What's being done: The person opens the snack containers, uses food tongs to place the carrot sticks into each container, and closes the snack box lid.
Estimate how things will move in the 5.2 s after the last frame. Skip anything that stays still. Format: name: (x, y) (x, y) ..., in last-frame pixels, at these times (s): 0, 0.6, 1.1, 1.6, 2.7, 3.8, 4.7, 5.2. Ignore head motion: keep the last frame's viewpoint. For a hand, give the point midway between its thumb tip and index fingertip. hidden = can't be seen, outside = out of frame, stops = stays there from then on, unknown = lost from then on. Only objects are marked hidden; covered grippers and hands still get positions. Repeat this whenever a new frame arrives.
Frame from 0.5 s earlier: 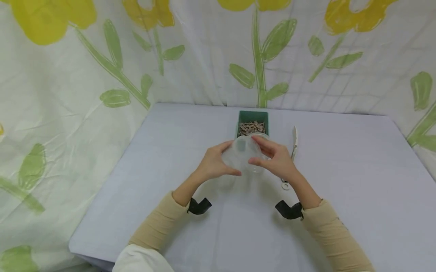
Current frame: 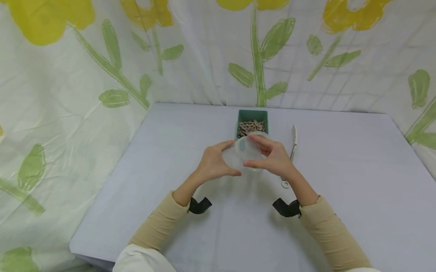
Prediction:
clear plastic jar: (237, 156) (236, 160) (238, 164) (244, 162) (243, 165) (235, 157) stops
clear round lid: (249, 151) (245, 154) (244, 157) (247, 152) (245, 156) (237, 146) (241, 147) (244, 150)
left hand: (235, 157) (234, 162) (237, 167) (242, 164) (246, 168) (234, 160) stops
right hand: (245, 149) (241, 152) (240, 155) (242, 150) (236, 154) (248, 143) (238, 146) (237, 149)

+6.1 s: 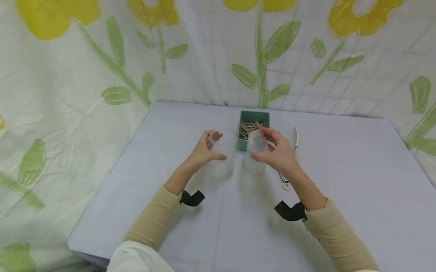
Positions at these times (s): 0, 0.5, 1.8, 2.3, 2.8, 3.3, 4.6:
clear round lid: (258, 144) (235, 181) (224, 189) stops
clear round lid: (260, 142) (260, 142) (260, 142) (260, 142) (259, 143) (262, 143) (262, 152)
left hand: (220, 145) (223, 146) (224, 146) (224, 147) (224, 147) (216, 146) (251, 164)
right hand: (253, 142) (228, 178) (217, 191) (227, 158) (256, 140) (259, 142) (259, 151)

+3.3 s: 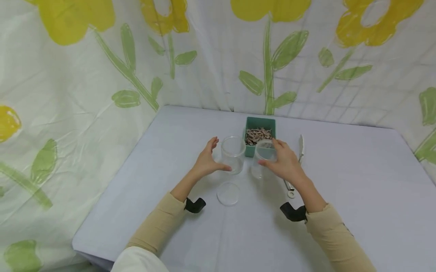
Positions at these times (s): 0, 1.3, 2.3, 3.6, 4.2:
clear plastic jar: (264, 159) (257, 167) (260, 166) (257, 193) (255, 206)
clear round lid: (268, 150) (268, 159) (271, 159) (273, 181) (274, 188)
left hand: (221, 152) (256, 171) (256, 167) (256, 193) (257, 201)
right hand: (264, 149) (264, 157) (266, 156) (264, 181) (268, 187)

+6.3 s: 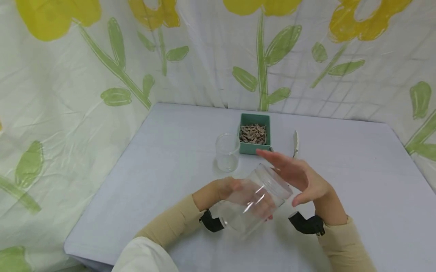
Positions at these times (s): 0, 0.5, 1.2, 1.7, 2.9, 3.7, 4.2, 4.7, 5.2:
clear plastic jar: (252, 202) (262, 171) (265, 170) (261, 162) stops
clear round lid: (275, 181) (273, 159) (278, 165) (281, 172) (255, 197) stops
metal tongs with white tips: (293, 154) (293, 154) (293, 154) (293, 154) (293, 154) (293, 154) (293, 154) (291, 166) (307, 153)
left hand: (258, 198) (263, 173) (261, 176) (257, 162) (252, 161) (239, 177) (216, 151) (225, 154) (221, 151)
right hand: (277, 177) (272, 156) (274, 160) (273, 168) (249, 193) (267, 185) (295, 160) (280, 170) (300, 162)

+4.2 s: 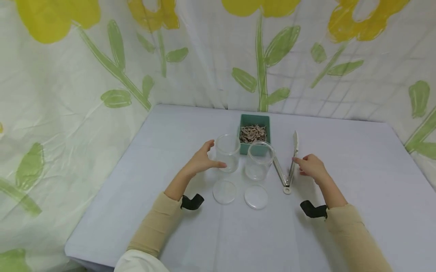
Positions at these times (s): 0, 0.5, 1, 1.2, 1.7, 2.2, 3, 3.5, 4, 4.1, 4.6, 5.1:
clear plastic jar: (228, 153) (228, 154) (227, 149) (225, 147) (227, 148) (229, 147) (230, 147) (230, 147) (230, 146) (230, 145) (229, 142) (228, 138)
metal tongs with white tips: (286, 166) (288, 166) (305, 154) (307, 146) (289, 131) (283, 128) (276, 132) (276, 135) (277, 136) (277, 136) (281, 137) (284, 134)
bunch of brownish snack sticks: hidden hidden hidden hidden hidden hidden hidden hidden hidden (248, 133) (250, 129) (252, 124)
left hand: (216, 152) (225, 155) (221, 152) (219, 150) (221, 151) (223, 149) unknown
right hand: (295, 161) (280, 171) (300, 162) (302, 153) (291, 141) (281, 138) (274, 138) (274, 142) (276, 143) (276, 143) (279, 144) (281, 137)

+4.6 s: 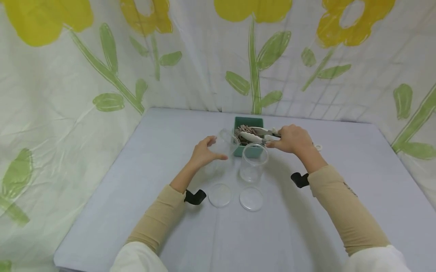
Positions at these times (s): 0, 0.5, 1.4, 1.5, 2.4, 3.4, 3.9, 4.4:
clear plastic jar: (223, 144) (223, 140) (224, 138) (225, 138) (228, 144) (220, 153) stops
metal tongs with white tips: (275, 138) (278, 136) (277, 131) (275, 130) (267, 128) (275, 127) (270, 129) (266, 131)
bunch of brownish snack sticks: (244, 131) (246, 127) (245, 122) (244, 120) (236, 134) (221, 163) stops
right hand: (273, 145) (275, 139) (277, 134) (276, 133) (263, 132) (273, 130) (266, 133) (263, 138)

